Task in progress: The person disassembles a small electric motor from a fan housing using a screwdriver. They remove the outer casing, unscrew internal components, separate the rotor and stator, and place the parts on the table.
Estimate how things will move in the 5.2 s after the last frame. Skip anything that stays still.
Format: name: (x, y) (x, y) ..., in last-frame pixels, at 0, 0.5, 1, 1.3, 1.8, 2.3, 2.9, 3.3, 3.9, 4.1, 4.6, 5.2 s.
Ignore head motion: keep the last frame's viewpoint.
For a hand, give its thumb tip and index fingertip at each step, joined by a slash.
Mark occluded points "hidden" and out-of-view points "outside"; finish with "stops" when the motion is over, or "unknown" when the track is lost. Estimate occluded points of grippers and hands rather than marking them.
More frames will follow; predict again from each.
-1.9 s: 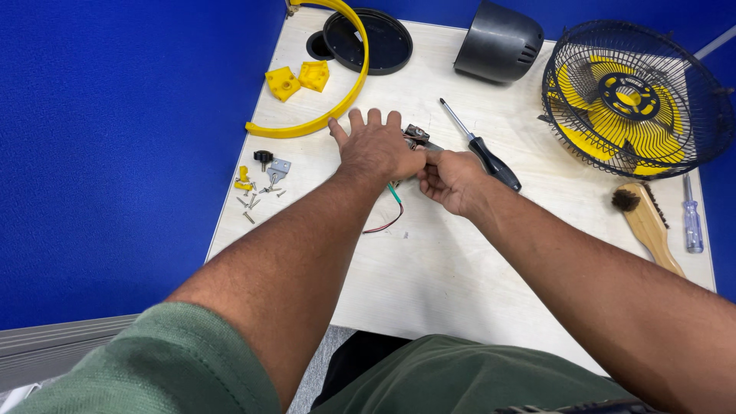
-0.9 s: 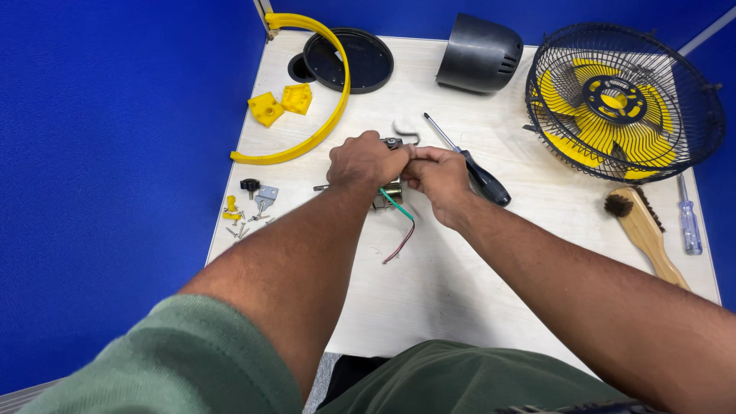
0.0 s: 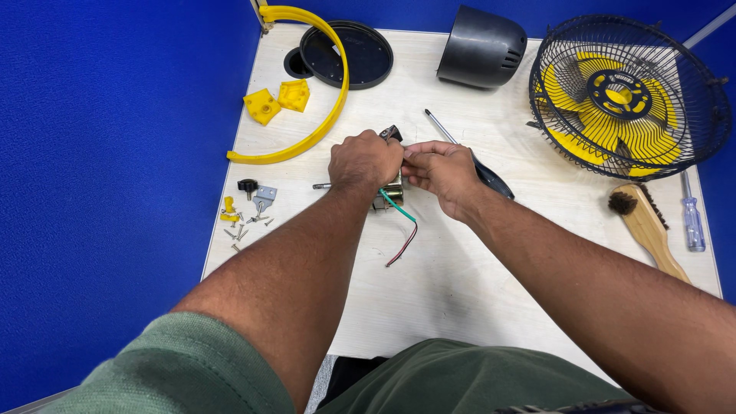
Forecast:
metal fan motor with wires: (381, 181) (381, 181) (378, 165) (366, 173) (366, 173) (366, 173) (366, 173) (366, 173) (376, 168) (391, 159) (403, 135) (409, 165)
bent metal strap bracket: (406, 151) (408, 154) (419, 141) (416, 126) (318, 160) (244, 241) (249, 237) (245, 246) (239, 247) stops
left hand: (393, 145)/(375, 161) (393, 146)/(374, 162) (395, 123)/(362, 128) (413, 140)/(414, 85) (314, 157)/(307, 142) (243, 242)/(230, 235) (246, 238)/(233, 233) (235, 244)/(226, 234) (372, 197)/(345, 144) (398, 195)/(377, 127) (428, 169)/(376, 117) (366, 133)/(369, 133)
right hand: (410, 156)/(405, 154) (414, 159)/(413, 143) (441, 138)/(432, 133) (448, 122)/(442, 115) (344, 145)/(342, 135) (265, 224)/(261, 216) (280, 227)/(273, 225) (277, 222)/(269, 222) (427, 126)/(423, 113) (418, 166)/(409, 154) (414, 158)/(422, 117) (402, 200)/(431, 143)

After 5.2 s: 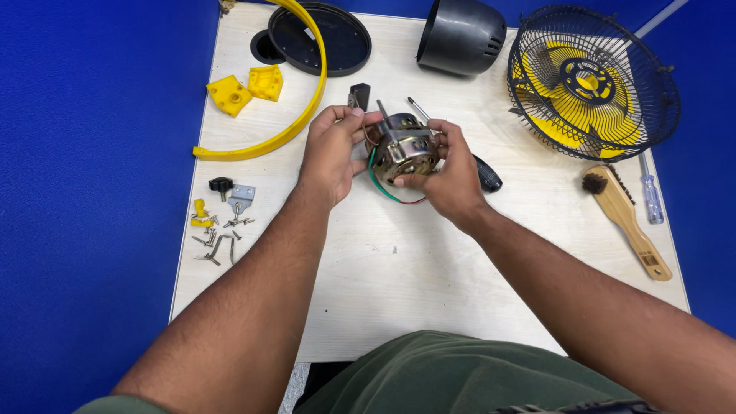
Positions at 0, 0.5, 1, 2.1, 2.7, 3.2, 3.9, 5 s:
metal fan motor with wires: (401, 148) (393, 153) (392, 152) (402, 144) (386, 144) (389, 146) (399, 142) (402, 135)
black-handled screwdriver: (474, 162) (474, 162) (474, 162) (474, 162) (444, 151) (463, 115) (417, 105) (414, 93)
left hand: (358, 115)/(360, 115) (353, 141)/(328, 143) (358, 143)/(364, 152) (383, 164)/(374, 166) (371, 169)/(370, 170) (366, 169)/(369, 170) (372, 164)/(378, 165) (402, 174)/(389, 108)
right hand: (396, 185)/(426, 125) (389, 191)/(414, 130) (393, 186)/(411, 129) (445, 199)/(459, 162) (456, 188)/(462, 156) (486, 87)/(488, 74) (406, 108)/(416, 70) (403, 100)/(405, 54)

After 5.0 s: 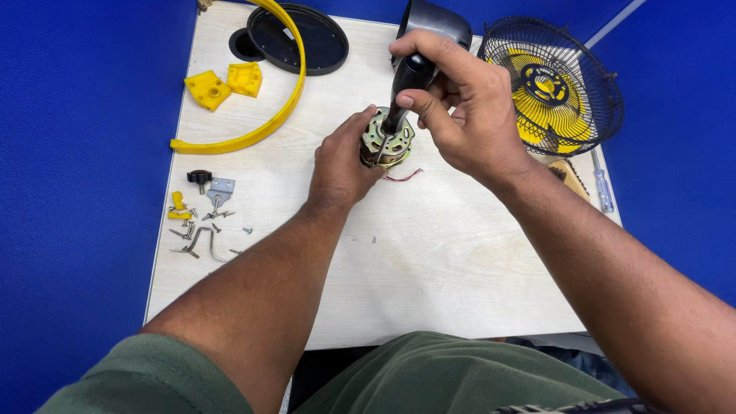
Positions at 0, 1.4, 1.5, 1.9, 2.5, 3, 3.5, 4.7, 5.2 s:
black-handled screwdriver: (404, 92) (418, 104) (420, 107) (429, 105) (438, 110) (448, 115) (433, 111) (425, 104) (426, 102)
left hand: (388, 175)/(375, 109) (386, 189)/(380, 114) (385, 188)/(378, 112) (386, 186)/(375, 110) (384, 185)/(376, 111) (362, 180)/(358, 133) (356, 161)/(347, 134) (358, 163)/(328, 134) (360, 168)/(365, 174)
right hand: (392, 98)/(395, 53) (414, 95)/(410, 47) (416, 88)/(414, 43) (417, 89)/(430, 61) (430, 91)/(442, 64) (427, 101)/(438, 53) (427, 97)/(440, 50) (422, 86)/(431, 67) (416, 81)/(425, 67)

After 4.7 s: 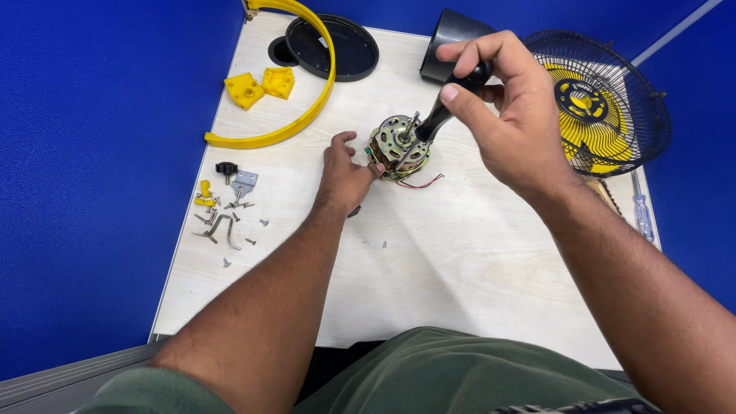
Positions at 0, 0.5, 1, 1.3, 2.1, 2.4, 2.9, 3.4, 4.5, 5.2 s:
left hand: (382, 167)/(356, 136) (383, 172)/(388, 178) (381, 170)/(384, 175) (380, 170)/(381, 175) (382, 170)/(381, 175) (383, 171)/(384, 177) (384, 169)/(384, 177) (386, 168)/(388, 177) stops
right hand: (451, 92)/(461, 74) (445, 87)/(455, 74) (445, 93)/(443, 64) (445, 94)/(449, 46) (443, 94)/(451, 47) (451, 93)/(468, 68) (460, 86)/(454, 57) (466, 82)/(453, 50) (449, 98)/(470, 54) (437, 97)/(468, 55)

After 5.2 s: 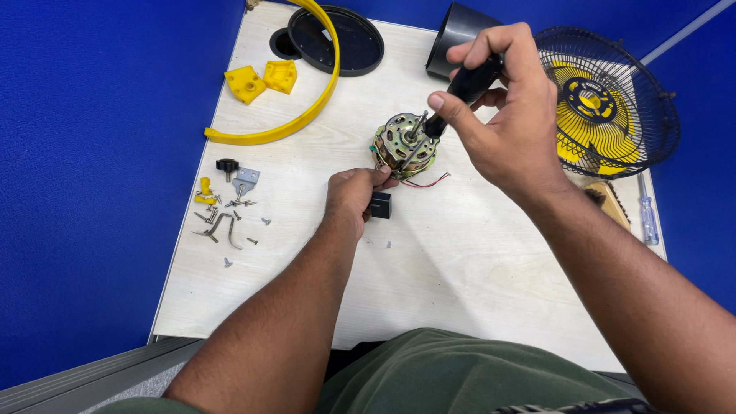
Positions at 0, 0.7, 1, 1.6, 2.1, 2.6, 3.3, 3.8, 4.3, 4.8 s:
black-handled screwdriver: (454, 100) (450, 98) (448, 98) (449, 97) (448, 101) (448, 96) (454, 100) (479, 101) (473, 123) (495, 112)
left hand: (388, 169)/(390, 176) (387, 168)/(390, 176) (387, 169)/(391, 176) (385, 168)/(389, 175) (384, 168)/(388, 177) (384, 168)/(387, 176) (385, 171)/(388, 181) (377, 172)/(385, 178) (379, 174)/(381, 173) (373, 190)/(369, 165)
right hand: (440, 95)/(473, 52) (449, 106)/(450, 55) (432, 104)/(443, 58) (448, 101)/(447, 71) (441, 96)/(442, 77) (457, 96)/(449, 35) (451, 100)/(459, 53) (498, 82)/(525, 40) (495, 107)/(513, 72) (531, 92)/(554, 61)

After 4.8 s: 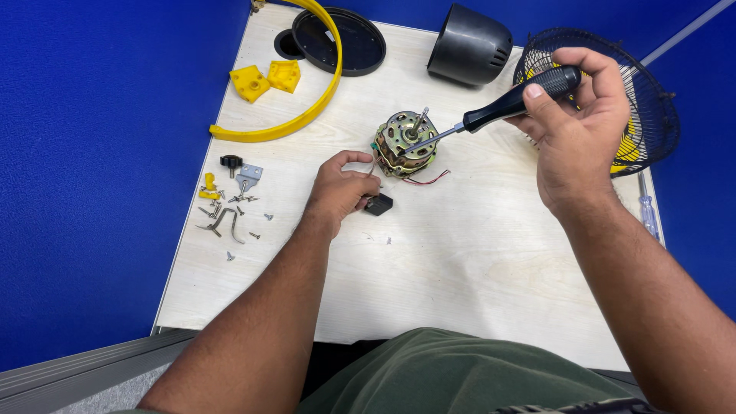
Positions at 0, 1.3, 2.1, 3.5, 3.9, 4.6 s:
black-handled screwdriver: (497, 108) (487, 97) (441, 103) (435, 99) stops
left hand: (376, 187)/(371, 163) (380, 158)/(382, 157) stops
right hand: (533, 87)/(556, 56) (509, 78)/(538, 36) (427, 109)/(438, 50) (421, 92)/(432, 64) (449, 92)/(432, 53) (431, 88)/(453, 67)

